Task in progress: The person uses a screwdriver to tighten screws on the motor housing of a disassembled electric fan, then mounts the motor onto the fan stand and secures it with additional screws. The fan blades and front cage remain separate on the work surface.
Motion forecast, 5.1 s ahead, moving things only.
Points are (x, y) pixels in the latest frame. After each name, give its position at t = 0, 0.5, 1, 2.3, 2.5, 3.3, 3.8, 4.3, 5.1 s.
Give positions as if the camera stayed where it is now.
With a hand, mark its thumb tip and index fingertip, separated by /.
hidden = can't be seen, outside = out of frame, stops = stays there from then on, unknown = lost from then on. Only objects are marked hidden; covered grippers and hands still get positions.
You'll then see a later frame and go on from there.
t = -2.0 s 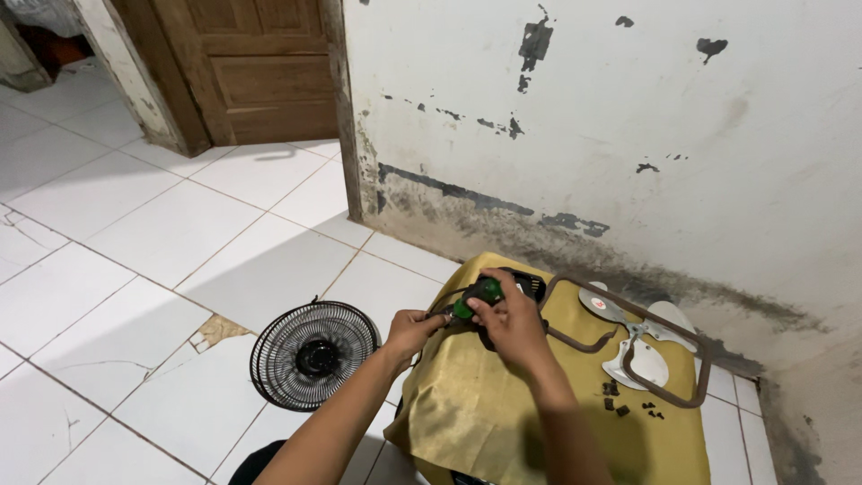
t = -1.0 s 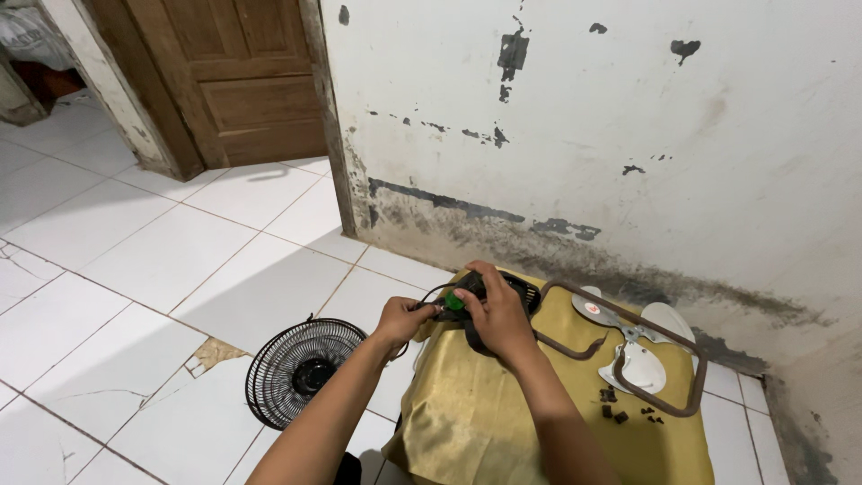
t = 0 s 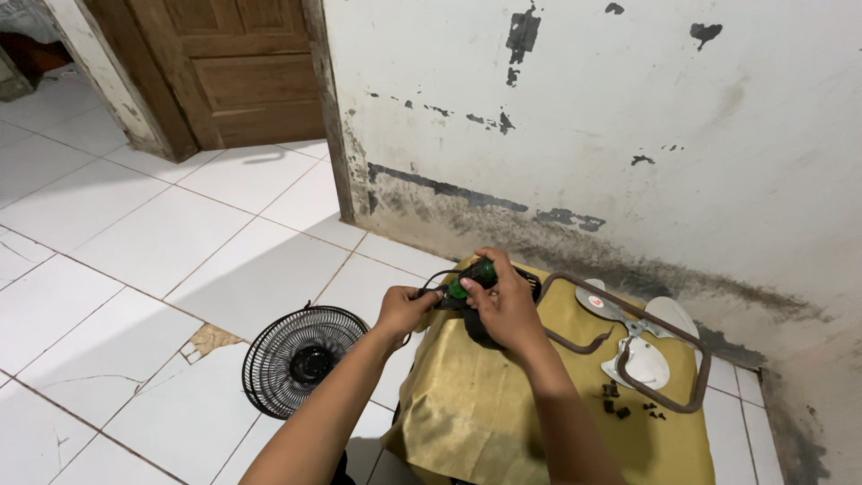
green and black screwdriver: (466, 283) (492, 275) (497, 277) (498, 293) (497, 291) (491, 291) (484, 292) (502, 290) (492, 295)
left hand: (439, 294)/(437, 307) (451, 284)/(439, 295) (454, 285)/(444, 278) (446, 283)/(438, 275) (430, 296)/(429, 265) (425, 289)/(423, 277) (440, 282)/(437, 287) (453, 276)/(445, 277) (458, 274)/(450, 274)
right hand: (465, 282)/(476, 255) (490, 271)/(507, 239) (500, 271)/(520, 243) (492, 294)/(499, 284) (491, 295)/(498, 283) (487, 296)/(495, 282) (480, 301)/(488, 286) (500, 305)/(512, 284) (485, 309)/(497, 282)

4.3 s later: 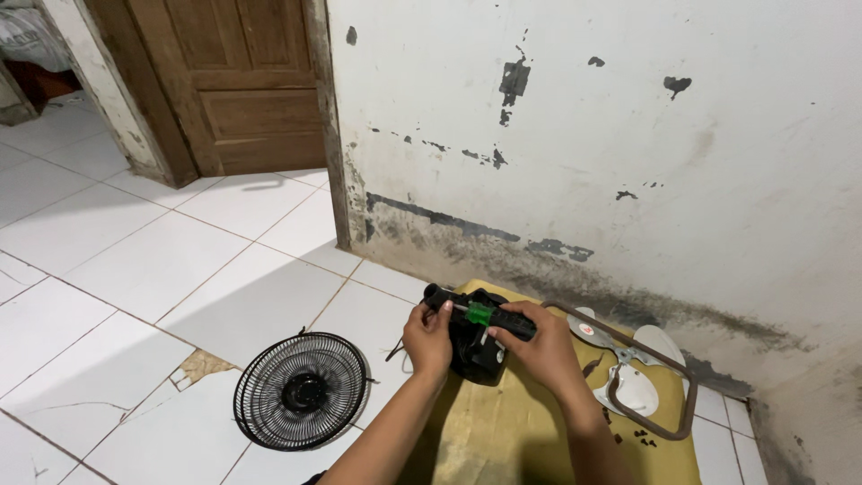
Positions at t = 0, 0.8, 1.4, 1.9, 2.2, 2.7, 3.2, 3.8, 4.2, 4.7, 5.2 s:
left hand: (448, 303)/(439, 304) (452, 302)/(444, 301) (452, 302)/(445, 301) (459, 298)/(451, 297) (466, 297)/(457, 303) (470, 301)/(465, 304) (470, 300)/(462, 305) (470, 303)/(461, 304) (468, 303)/(460, 304) (468, 316)/(462, 307) (470, 316)/(460, 305)

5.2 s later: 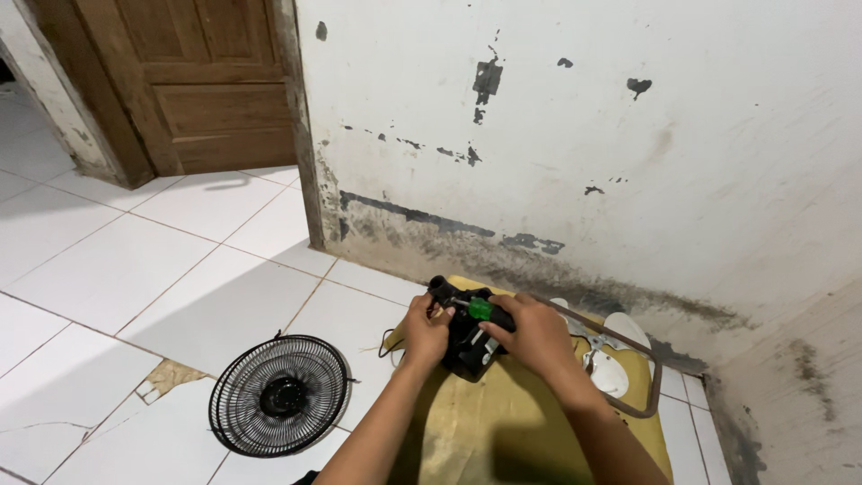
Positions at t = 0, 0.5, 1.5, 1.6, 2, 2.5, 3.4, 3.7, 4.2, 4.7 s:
green and black screwdriver: (488, 313) (504, 310) (540, 367) (537, 371) (550, 352) (548, 350) (532, 370) (529, 367) (517, 354) (512, 351)
black fan motor housing: (467, 338) (473, 336) (501, 334) (503, 334) (496, 344) (497, 347) (505, 337) (500, 329) (471, 331) (468, 330)
left hand: (452, 310)/(442, 299) (447, 314)/(439, 298) (508, 349)/(496, 319) (511, 353)/(484, 313) (529, 371)/(515, 328) (536, 376)/(523, 337) (521, 355)/(508, 323) (506, 334)/(490, 309) (447, 305)/(433, 294) (445, 313)/(427, 297)
right hand: (482, 326)/(492, 300) (499, 325)/(509, 298) (547, 354)/(536, 366) (547, 357)/(532, 364) (548, 364)/(526, 356) (543, 369)/(523, 362) (547, 356)/(525, 353) (541, 351)/(525, 353) (527, 342)/(513, 345) (518, 342)/(509, 346)

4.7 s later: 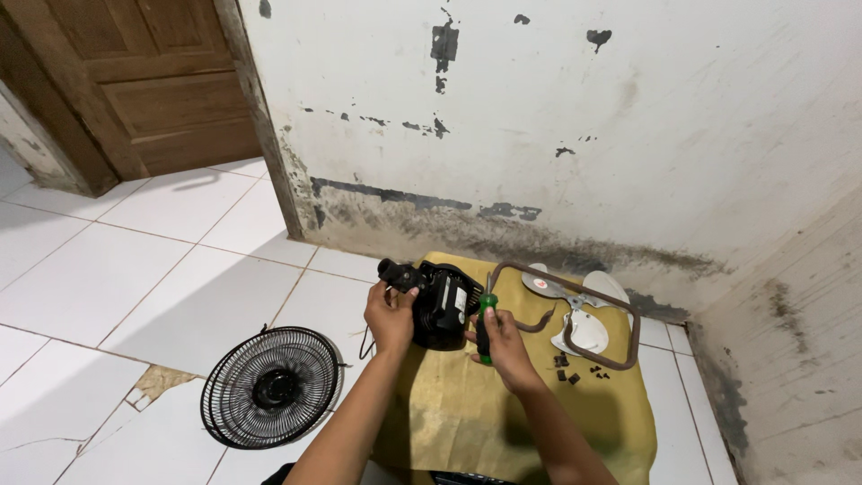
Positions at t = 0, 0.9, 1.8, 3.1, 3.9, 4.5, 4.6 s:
green and black screwdriver: (485, 321) (479, 324) (472, 301) (456, 286) stops
left hand: (415, 289)/(395, 275) (414, 287)/(394, 276) (425, 291)/(413, 275) (421, 288)/(409, 277) (420, 285)/(407, 272) (416, 283)/(400, 273) (414, 281)/(398, 272)
right hand: (490, 310)/(482, 316) (475, 322)/(478, 325) (470, 322)/(472, 291) (457, 306)/(471, 281) (462, 316)/(476, 285) (463, 306)/(475, 282) (464, 286)/(471, 284)

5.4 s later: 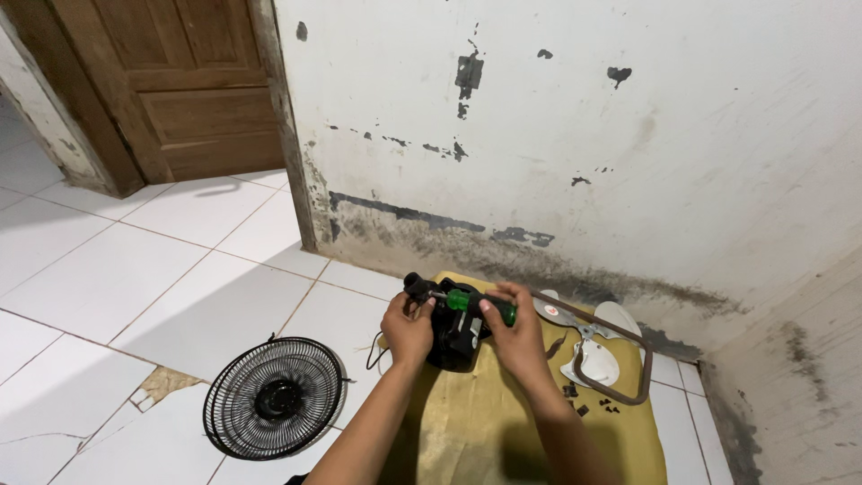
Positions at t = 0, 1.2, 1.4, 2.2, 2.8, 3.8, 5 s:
green and black screwdriver: (474, 303) (471, 308) (471, 308) (464, 314) (472, 304) (457, 327) (515, 367)
right hand: (484, 305)/(497, 286) (475, 304)/(475, 308) (471, 312)/(499, 291) (468, 313)/(472, 322) (481, 320)/(488, 305) (465, 318)/(466, 347) (507, 379)/(529, 371)

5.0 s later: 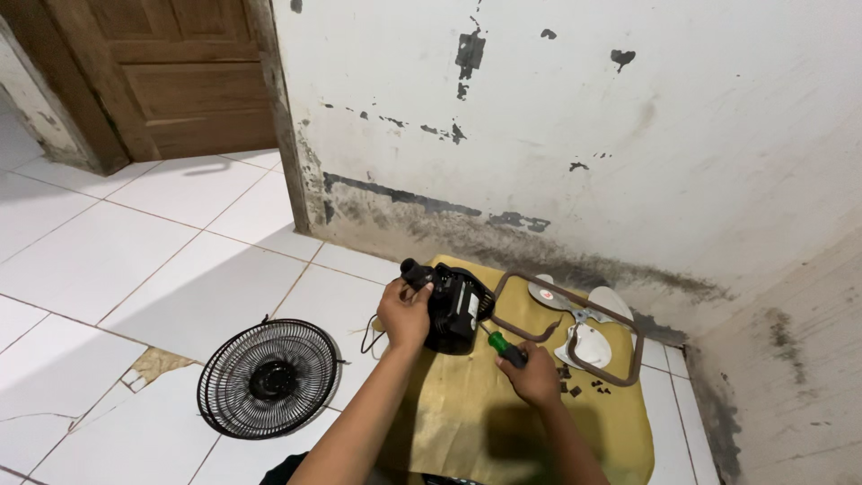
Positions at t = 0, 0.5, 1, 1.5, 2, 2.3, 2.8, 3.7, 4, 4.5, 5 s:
small silver screw: hidden (437, 283) (443, 284) (442, 286) (444, 286) (445, 287) (444, 289) (445, 284) (446, 287) (454, 289) hidden
left hand: (429, 286)/(414, 280) (436, 294)/(423, 278) (439, 294)/(429, 280) (442, 295)/(431, 278) (443, 295)/(431, 278) (442, 296)/(430, 279) (443, 298)/(431, 279) (443, 298)/(431, 280) (443, 297)/(430, 280) (447, 300)/(431, 280) (438, 293)/(428, 282)
right hand: (497, 361)/(518, 353) (444, 284)/(447, 275) (443, 287)/(447, 279) (447, 285)/(446, 278) (448, 286)/(448, 277) (449, 286)/(450, 279) (447, 287)/(447, 283) (448, 283)/(455, 283) (448, 287)/(456, 279) (461, 295)/(462, 286) (508, 343)/(510, 346)

